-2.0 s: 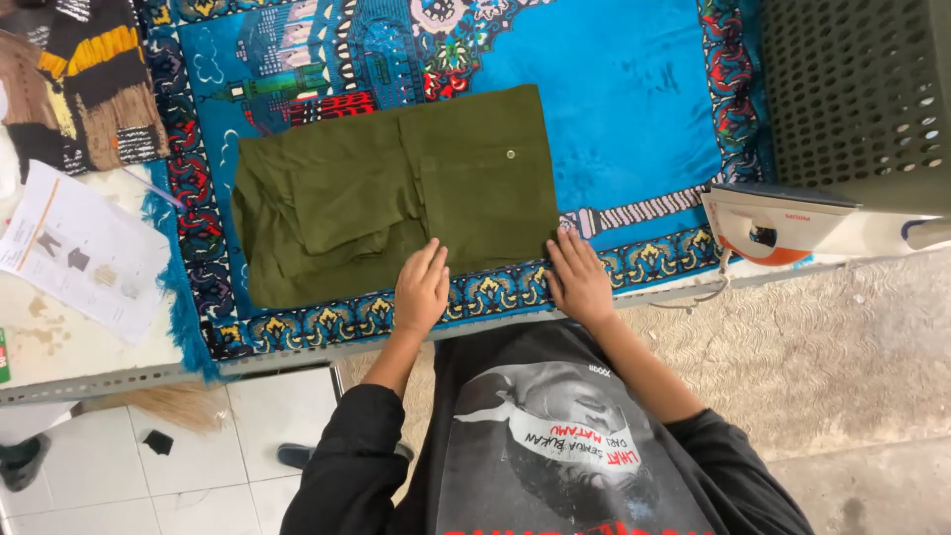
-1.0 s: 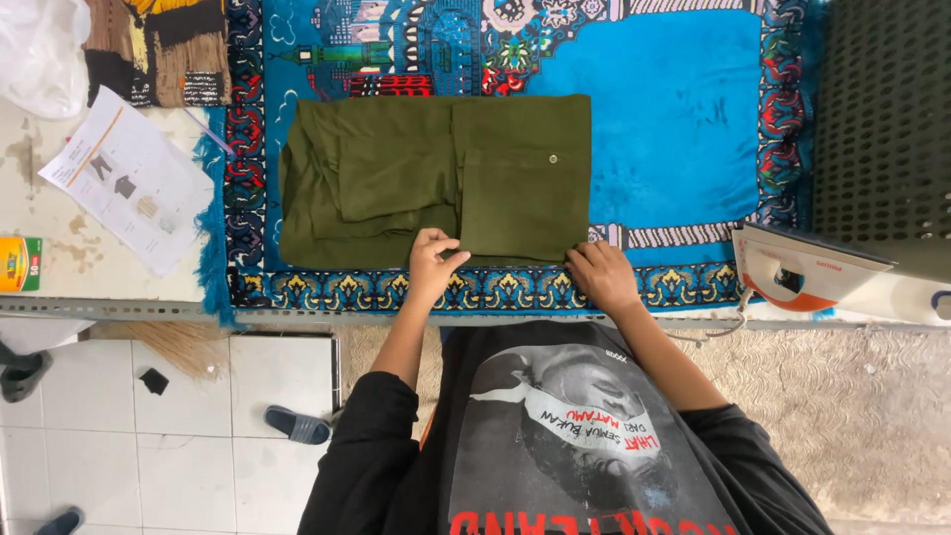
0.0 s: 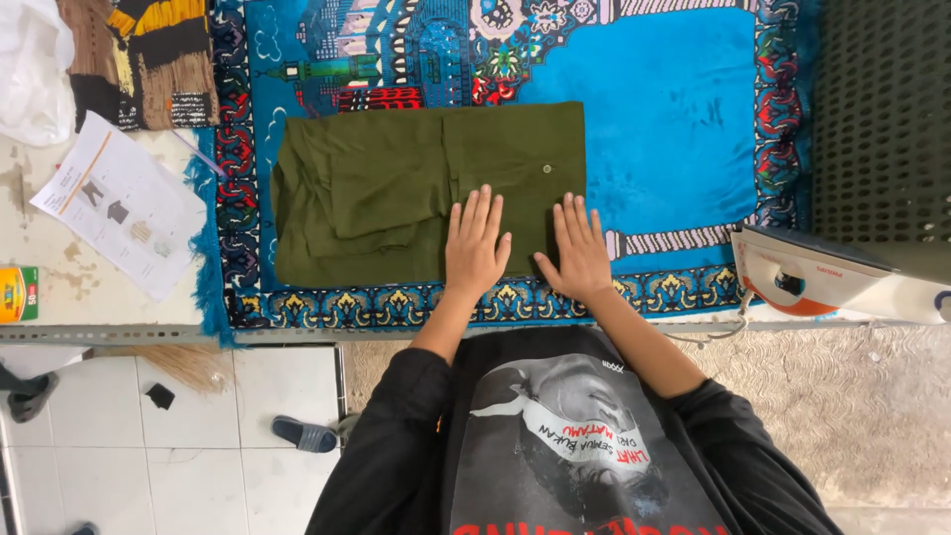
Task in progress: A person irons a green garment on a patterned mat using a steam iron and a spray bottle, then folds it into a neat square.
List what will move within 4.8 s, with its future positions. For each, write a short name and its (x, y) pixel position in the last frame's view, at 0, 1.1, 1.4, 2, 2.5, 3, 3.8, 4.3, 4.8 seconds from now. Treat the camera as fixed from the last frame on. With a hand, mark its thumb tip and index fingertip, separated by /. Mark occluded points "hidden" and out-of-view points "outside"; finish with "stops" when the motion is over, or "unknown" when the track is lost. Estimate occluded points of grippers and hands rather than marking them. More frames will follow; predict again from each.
white spray bottle: (911, 302) (911, 302) (911, 302) (911, 302) (911, 302) (911, 302) (912, 289) (841, 379) (553, 367)
left hand: (506, 232)/(501, 196) (469, 147)/(451, 122) (440, 143)/(447, 129) (438, 117)/(448, 91) (503, 176)/(500, 143) (493, 206)/(476, 169) (471, 303)/(463, 268) (457, 312)/(452, 278) (414, 302)/(415, 269)
right hand: (533, 252)/(555, 204) (541, 149)/(556, 110) (539, 148)/(555, 109) (540, 148)/(563, 108) (540, 195)/(551, 152) (586, 297)/(590, 269) (897, 280)/outside (875, 374)/(900, 373) (537, 364)/(543, 343)

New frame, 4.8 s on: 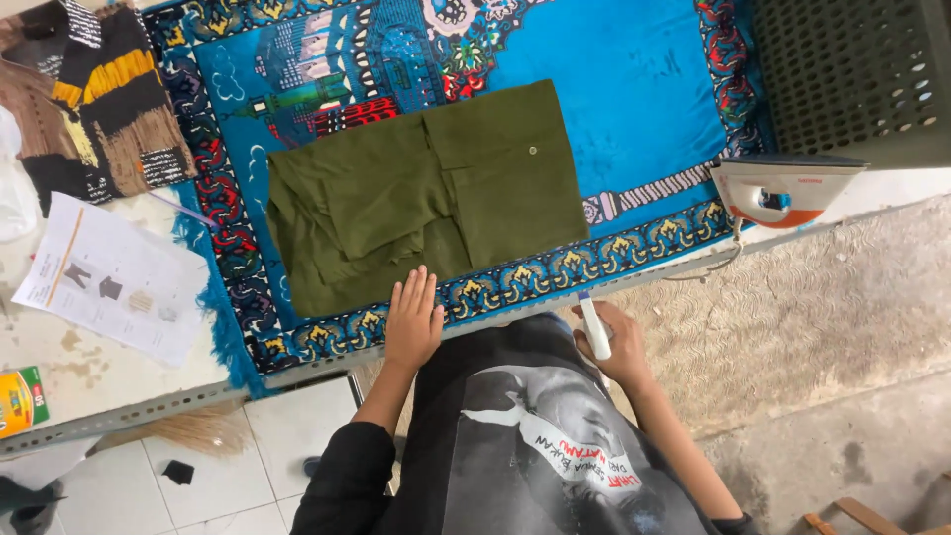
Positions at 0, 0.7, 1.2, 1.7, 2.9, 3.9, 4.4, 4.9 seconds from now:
white spray bottle: (593, 331) (547, 310) (571, 384) (566, 351) (877, 190) (852, 193) stops
white and orange steam iron: (782, 192) (782, 192) (782, 192) (782, 192) (782, 192) (627, 212) (529, 207) (506, 221)
left hand: (441, 306)/(435, 274) (391, 326)/(377, 294) (393, 325)/(379, 293) (392, 326)/(379, 293) (427, 295)/(411, 278) (462, 177)/(456, 173) (455, 175)/(450, 177) (453, 177)/(451, 178)
right hand: (575, 334)/(575, 313) (530, 304)/(533, 288) (553, 377)/(566, 359) (548, 347)/(560, 328) (868, 183)/(929, 165) (645, 213)/(646, 201) (525, 208)/(539, 192) (503, 233)/(514, 213)

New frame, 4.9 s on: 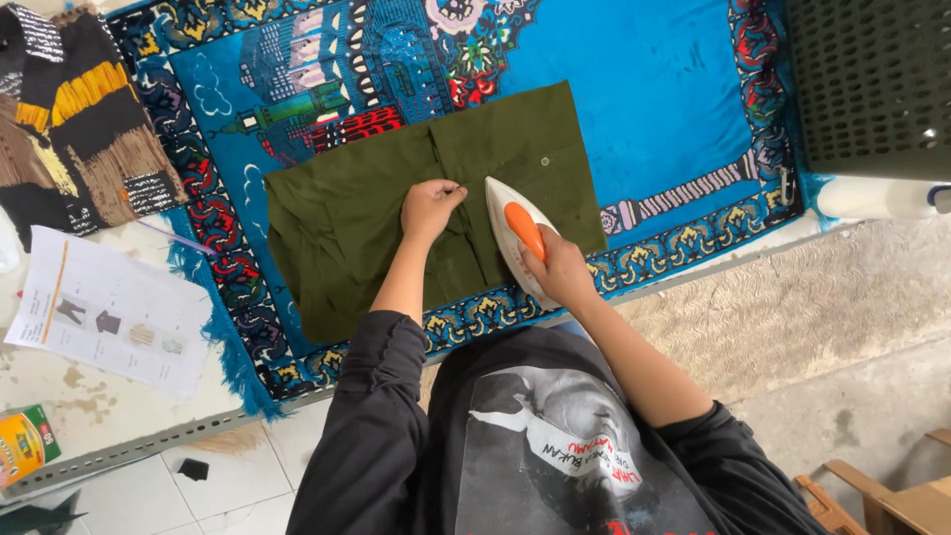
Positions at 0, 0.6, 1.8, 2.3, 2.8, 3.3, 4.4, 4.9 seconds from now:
white and orange steam iron: (523, 239) (553, 231) (504, 235) (500, 237) (493, 236) (516, 256) (533, 250) (526, 235)
left hand: (465, 193)/(462, 192) (462, 191)/(460, 191) (454, 188)/(457, 189) (444, 183)/(448, 182) (455, 282)/(452, 264) (486, 302)/(473, 258) (485, 295)/(481, 255) (482, 294)/(480, 254)
right hand: (521, 253)/(531, 230) (548, 235)/(565, 220) (500, 243)/(513, 224) (497, 248)/(509, 225) (489, 244)/(504, 223) (508, 266)/(525, 246) (530, 263)/(547, 246) (523, 242)/(541, 228)

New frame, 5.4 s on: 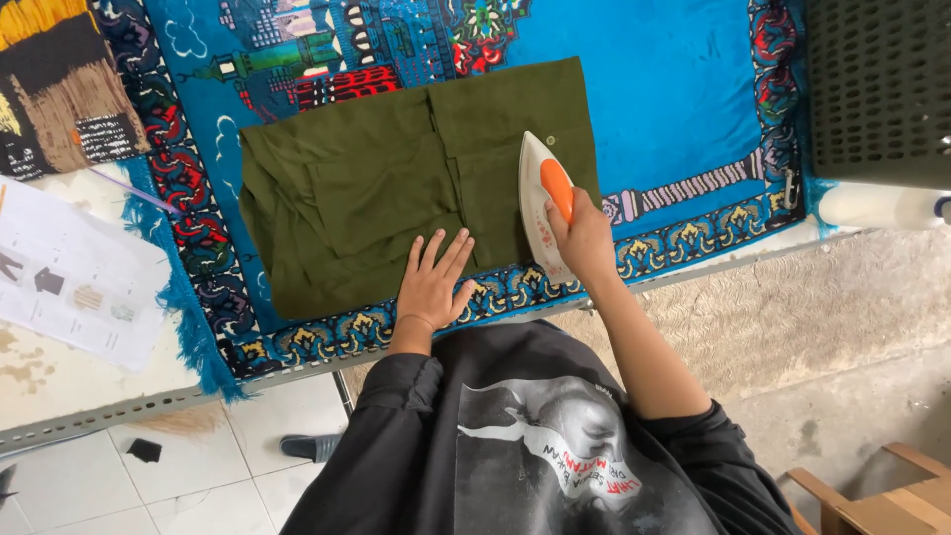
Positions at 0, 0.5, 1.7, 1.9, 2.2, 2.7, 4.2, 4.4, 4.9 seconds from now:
white and orange steam iron: (551, 202) (537, 209) (510, 242) (516, 244) (562, 220) (546, 229) (577, 210) (569, 213) (578, 217)
right hand: (547, 205)/(566, 197) (533, 209)/(551, 204) (506, 255)/(524, 242) (513, 254)/(532, 245) (559, 221)/(574, 221) (541, 228)/(560, 232) (571, 207)/(591, 210) (564, 212)/(583, 219) (572, 214)/(593, 219)

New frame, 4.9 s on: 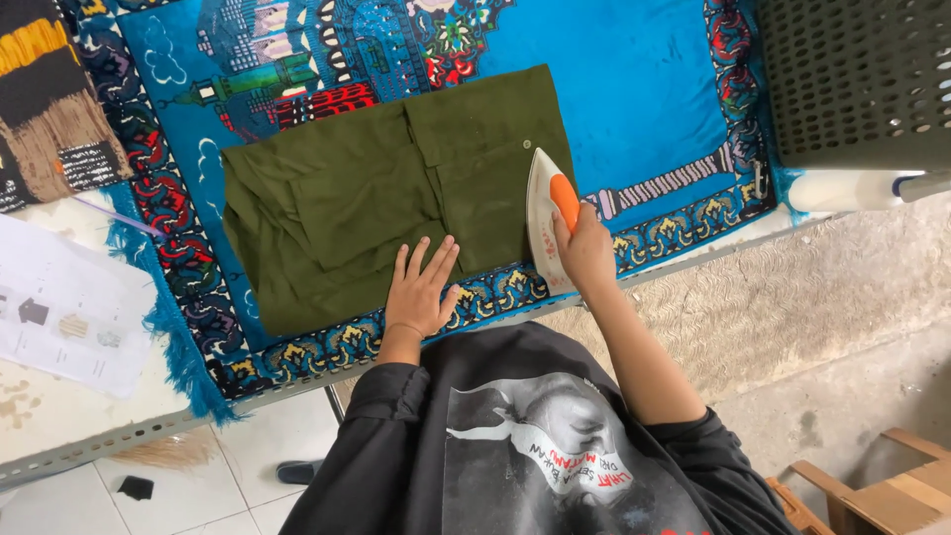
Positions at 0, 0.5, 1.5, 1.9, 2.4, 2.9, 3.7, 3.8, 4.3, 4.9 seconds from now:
white and orange steam iron: (556, 217) (568, 212) (578, 189) (582, 211) (552, 212) (562, 206) (586, 211) (586, 211) (495, 237) (561, 305)
right hand: (549, 215)/(571, 218) (565, 208)/(585, 214) (575, 178)/(595, 188) (580, 204)/(598, 208) (547, 209)/(567, 219) (559, 202)/(576, 208) (582, 203)/(600, 216) (583, 201)/(601, 211) (488, 247)/(508, 246) (565, 328)/(574, 311)

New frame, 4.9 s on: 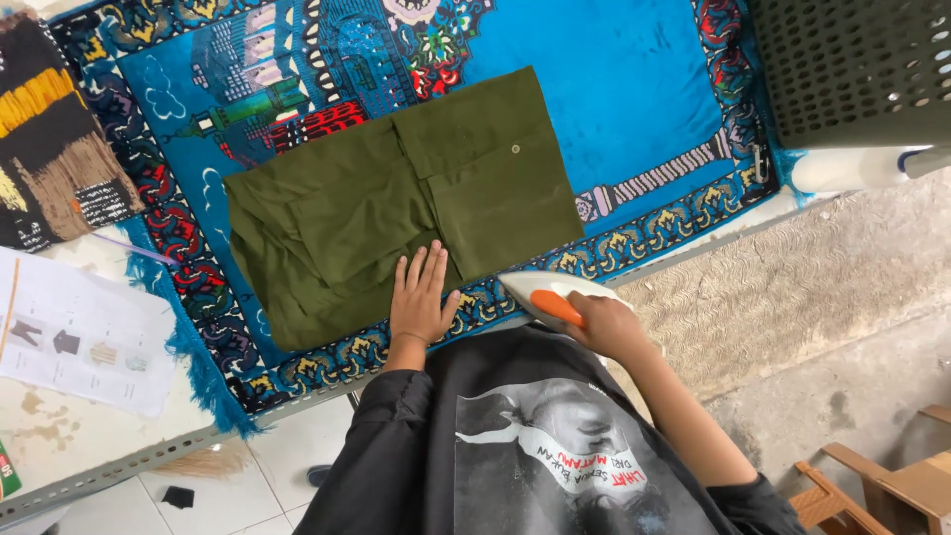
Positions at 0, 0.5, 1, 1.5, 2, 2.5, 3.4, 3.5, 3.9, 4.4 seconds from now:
white and orange steam iron: (562, 305) (660, 274) (539, 92) (494, 96) (455, 107) (467, 82) (554, 105) (542, 105) (484, 130) (546, 95)
left hand: (457, 290)/(446, 249) (463, 294)/(459, 257) (477, 241)/(451, 218) (428, 162)/(414, 175) (423, 173)/(418, 186) (421, 177)/(418, 187) (492, 222)/(472, 191) (492, 236)/(467, 201) (485, 260)/(454, 216) (481, 260)/(453, 215)
right hand: (566, 328)/(575, 310) (665, 290)/(674, 277) (557, 97)/(552, 81) (513, 88)/(499, 79) (472, 105)/(457, 94) (486, 66)/(469, 61) (571, 95)/(558, 88) (563, 99)/(544, 95) (503, 126)/(487, 116) (565, 89)/(547, 84)

